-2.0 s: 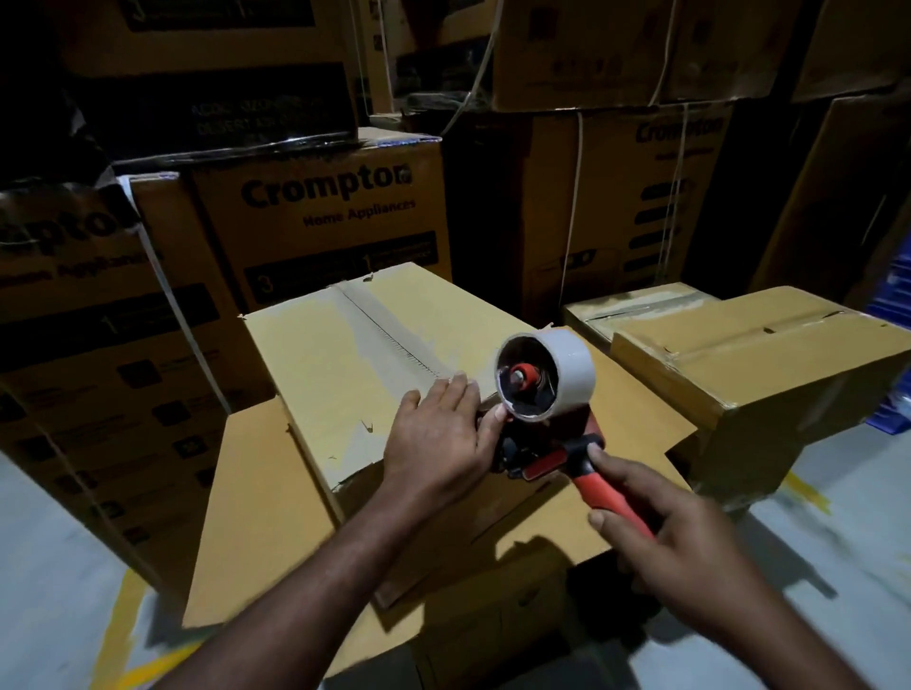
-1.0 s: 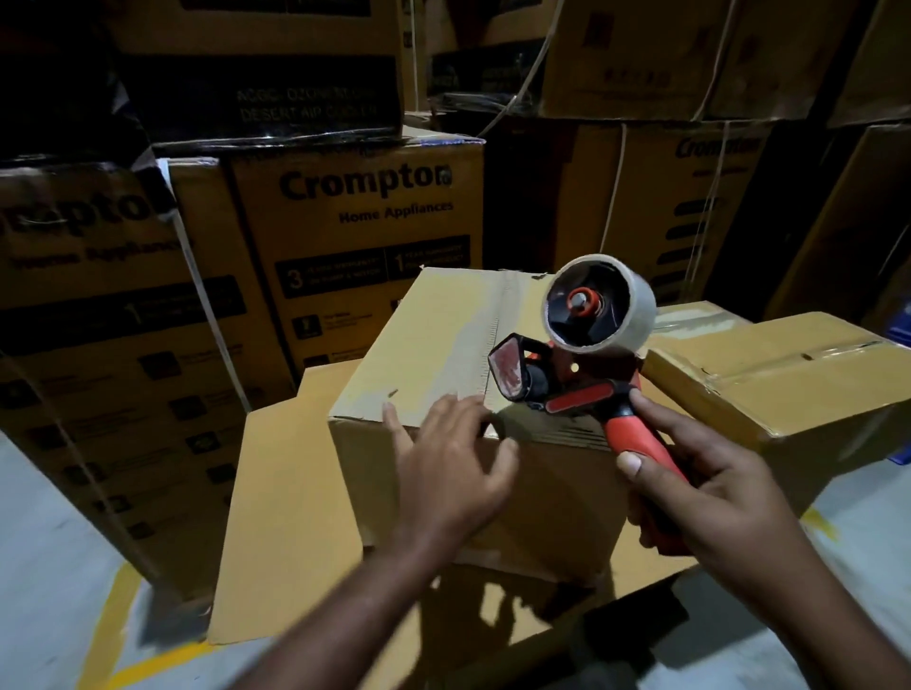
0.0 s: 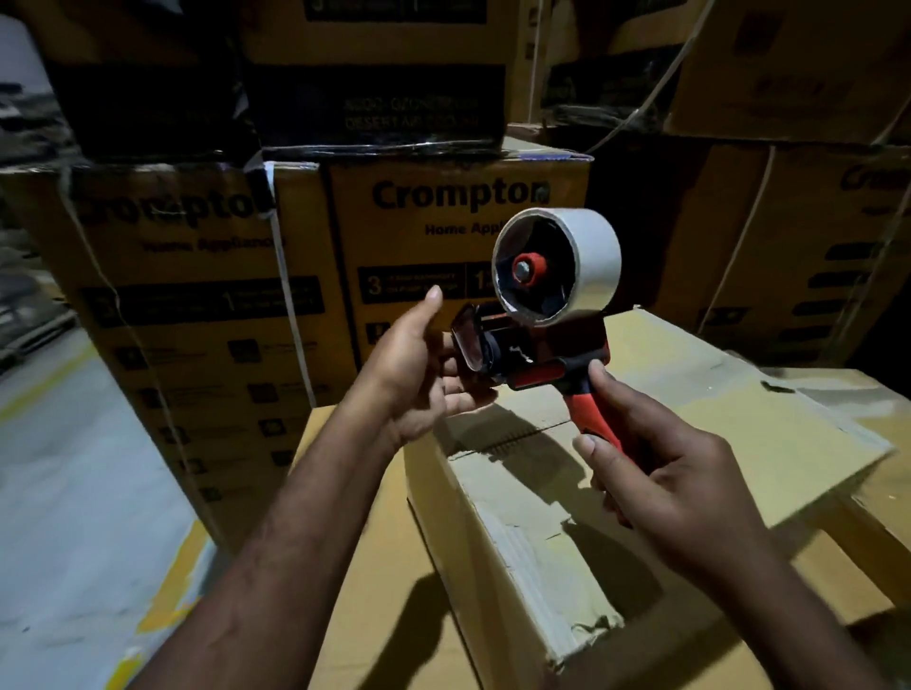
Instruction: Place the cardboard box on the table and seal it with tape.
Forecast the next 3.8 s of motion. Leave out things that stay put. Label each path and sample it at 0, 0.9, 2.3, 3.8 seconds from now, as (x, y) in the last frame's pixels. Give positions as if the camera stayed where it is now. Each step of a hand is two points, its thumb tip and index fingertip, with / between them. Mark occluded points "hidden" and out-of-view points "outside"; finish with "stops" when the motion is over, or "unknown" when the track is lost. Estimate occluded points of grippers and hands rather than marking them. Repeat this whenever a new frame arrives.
red-handled tape dispenser: (552, 341) (483, 355) (449, 388) (446, 445)
left hand: (443, 294)/(497, 350) (413, 349)/(416, 363) (402, 336)/(402, 344) (437, 431)/(445, 418)
right hand: (589, 452)/(599, 360) (503, 443)/(508, 368) (473, 481)/(467, 405) (477, 529)/(463, 438)

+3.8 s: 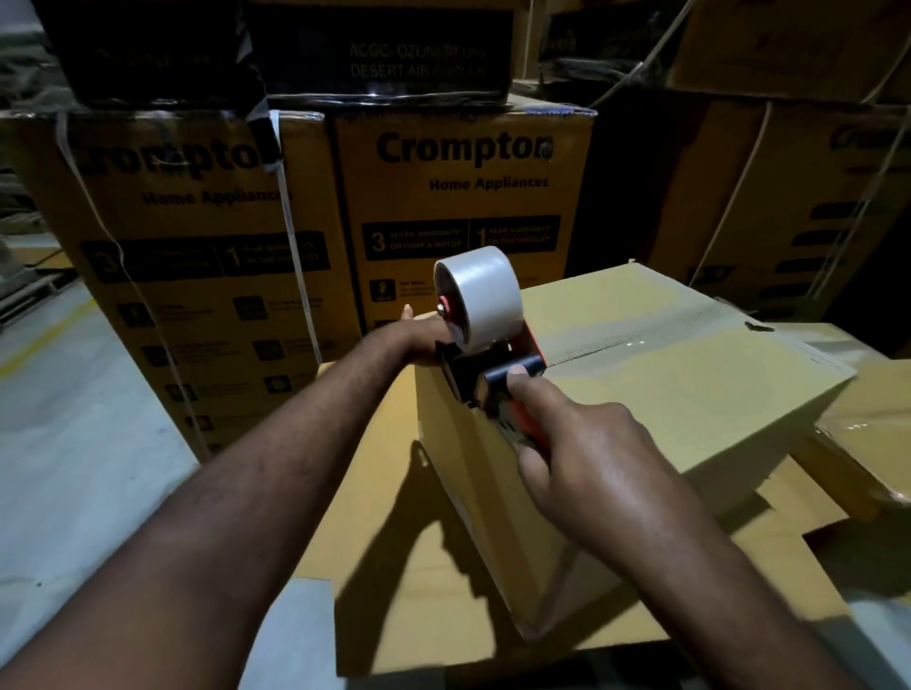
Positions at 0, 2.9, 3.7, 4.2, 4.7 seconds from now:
red-handled tape dispenser: (491, 359) (699, 642) outside outside outside
left hand: (460, 367)/(464, 356) (577, 473)/(562, 409) (607, 469)/(598, 407) (648, 573)/(622, 449) (627, 530)/(622, 449)
right hand: (521, 427)/(506, 352) outside outside outside outside

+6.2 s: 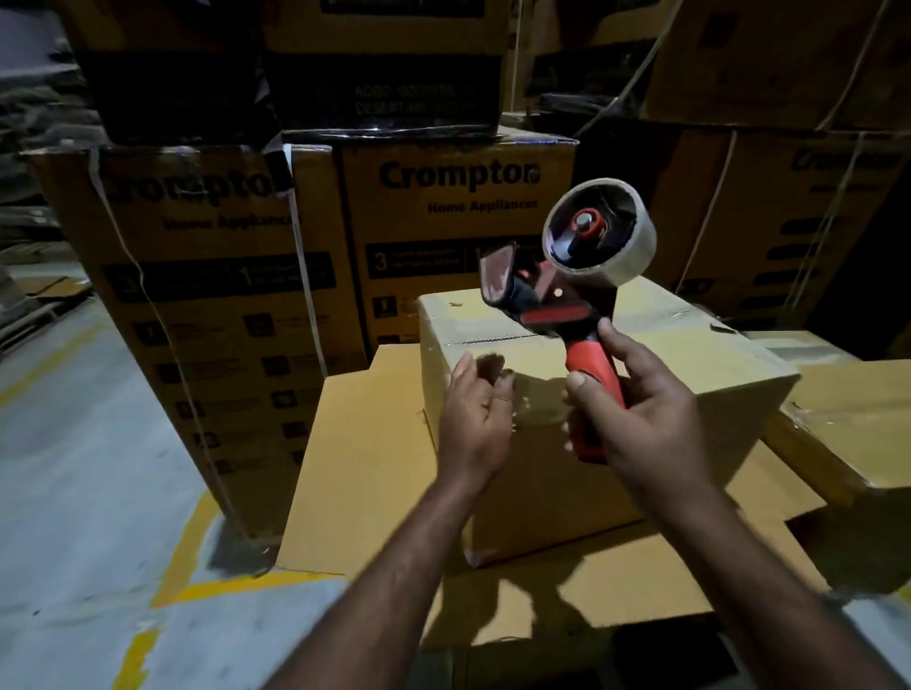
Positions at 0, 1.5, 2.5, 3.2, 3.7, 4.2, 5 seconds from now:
pale cardboard box: (598, 405) (598, 405) (598, 405) (598, 405) (598, 405) (584, 389) (564, 390)
red-handled tape dispenser: (572, 302) (500, 291) (501, 295) (488, 290) (501, 298) (507, 290) (607, 267)
left hand: (504, 372)/(507, 374) (440, 292)/(433, 318) (426, 305)/(426, 305) (413, 304)/(420, 305) (439, 309)/(434, 317) (483, 400)/(476, 368) (474, 292)/(475, 289)
right hand: (574, 381)/(600, 319) (497, 333)/(517, 301) (497, 338)/(518, 301) (484, 337)/(505, 300) (496, 335)/(520, 304) (497, 331)/(523, 304) (606, 331)/(626, 289)

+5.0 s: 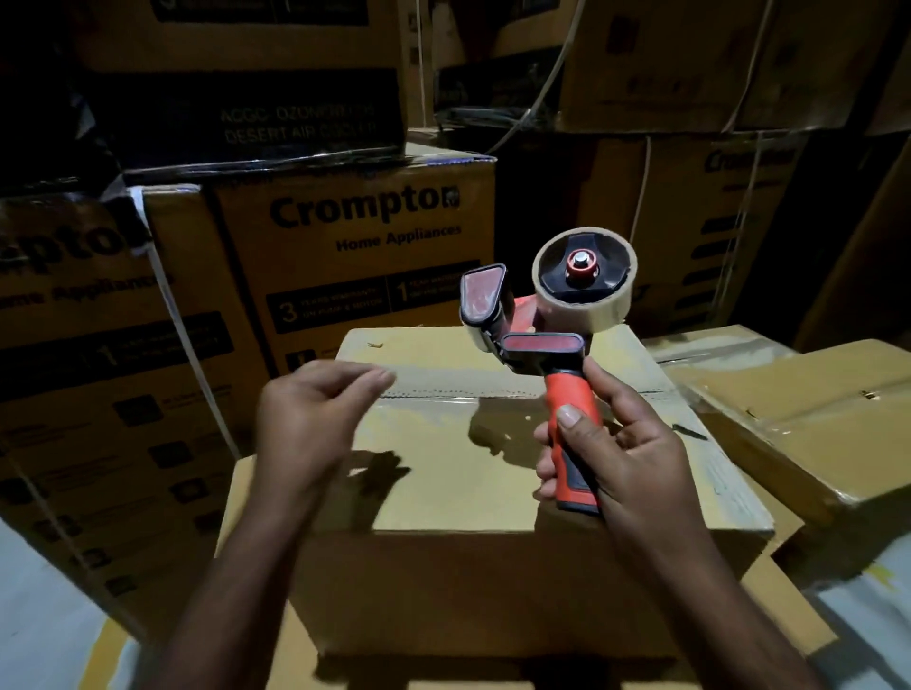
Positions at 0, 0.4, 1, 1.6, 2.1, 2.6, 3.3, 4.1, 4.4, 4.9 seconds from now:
pale cardboard box: (520, 477) (473, 443) stops
red-handled tape dispenser: (552, 330) (694, 333) (796, 304) (767, 291) (726, 286) (691, 311) (679, 314) (687, 320) (687, 320) (718, 349)
left hand: (387, 377)/(387, 371) (550, 337)/(577, 355) (670, 294)/(673, 323) (684, 262)/(681, 309) (635, 287)/(647, 292) (628, 303)/(632, 302) (621, 306)/(619, 306) (616, 296)/(613, 289) (624, 324)/(618, 337) (642, 321)/(620, 339)
right hand: (564, 419)/(579, 353) (695, 443)/(718, 360) (790, 426)/(838, 337) (757, 390)/(799, 321) (717, 368)/(763, 304) (691, 361)/(717, 313) (682, 362)/(706, 314) (695, 367)/(710, 320) (702, 367)/(713, 322) (739, 397)/(745, 345)

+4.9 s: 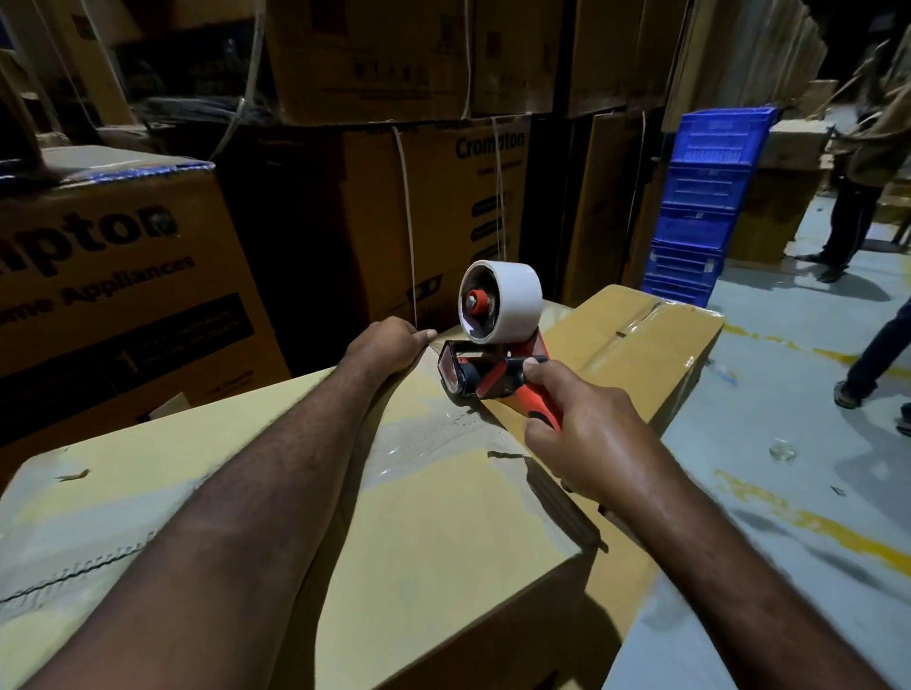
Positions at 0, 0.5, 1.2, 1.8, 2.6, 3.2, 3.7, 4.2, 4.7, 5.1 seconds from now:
red-handled tape dispenser: (501, 363) (537, 400) (607, 450) (633, 477) (736, 588) (747, 650) (706, 669) (689, 643) (678, 670) (717, 637)
left hand: (434, 330)/(419, 352) (436, 331)/(425, 335) (486, 374)/(476, 366) (526, 443)/(512, 396) (556, 441)/(538, 412) (548, 465)/(540, 452) (548, 465)/(536, 446) (594, 548)/(563, 474) (576, 565)/(558, 484) (608, 567)/(561, 485)
right hand: (531, 411)/(523, 352) (575, 469)/(570, 395) (661, 536)/(644, 439) (692, 571)/(678, 464) outside/(798, 611) outside outside outside outside outside/(757, 664)

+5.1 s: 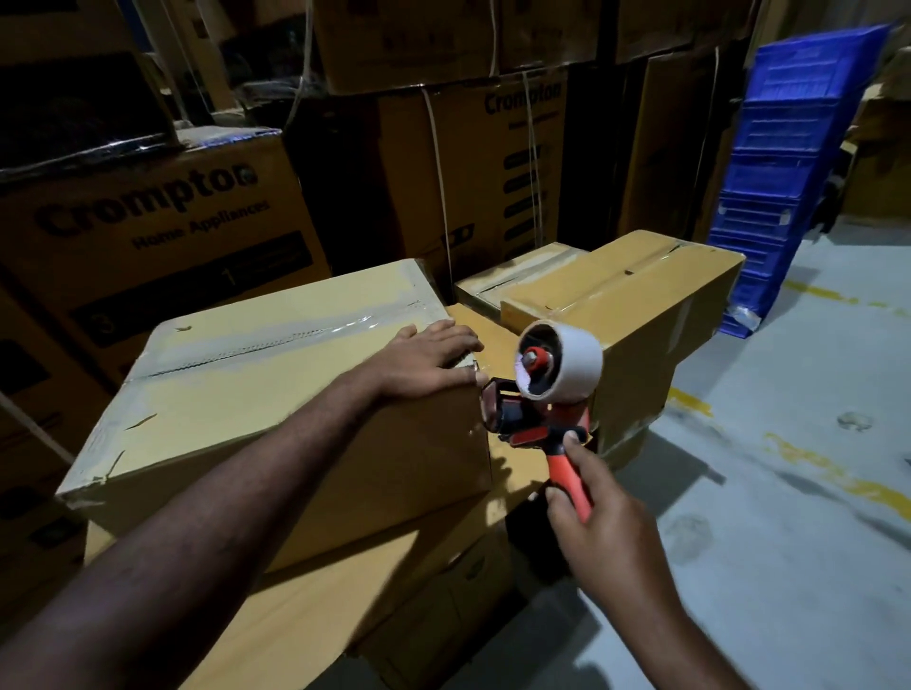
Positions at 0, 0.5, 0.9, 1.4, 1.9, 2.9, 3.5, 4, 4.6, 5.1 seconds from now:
red-handled tape dispenser: (548, 415) (541, 379) (492, 360) (474, 373) stops
left hand: (483, 370)/(483, 340) (441, 378)/(434, 350) (427, 352)/(424, 342) (423, 359)/(415, 332) (431, 383)/(404, 314) (383, 282)/(367, 271) (387, 267)/(384, 274) (389, 262)/(377, 275) (387, 262)/(374, 273) (402, 294)/(401, 302)
right hand: (548, 487)/(564, 426) (540, 419)/(556, 382) (485, 381)/(491, 372) (468, 395)/(481, 379) (444, 304)/(443, 293) (385, 333)/(398, 288) (377, 311)/(389, 291) (394, 304)/(393, 306) (399, 314)/(400, 315) (399, 326)/(398, 311)

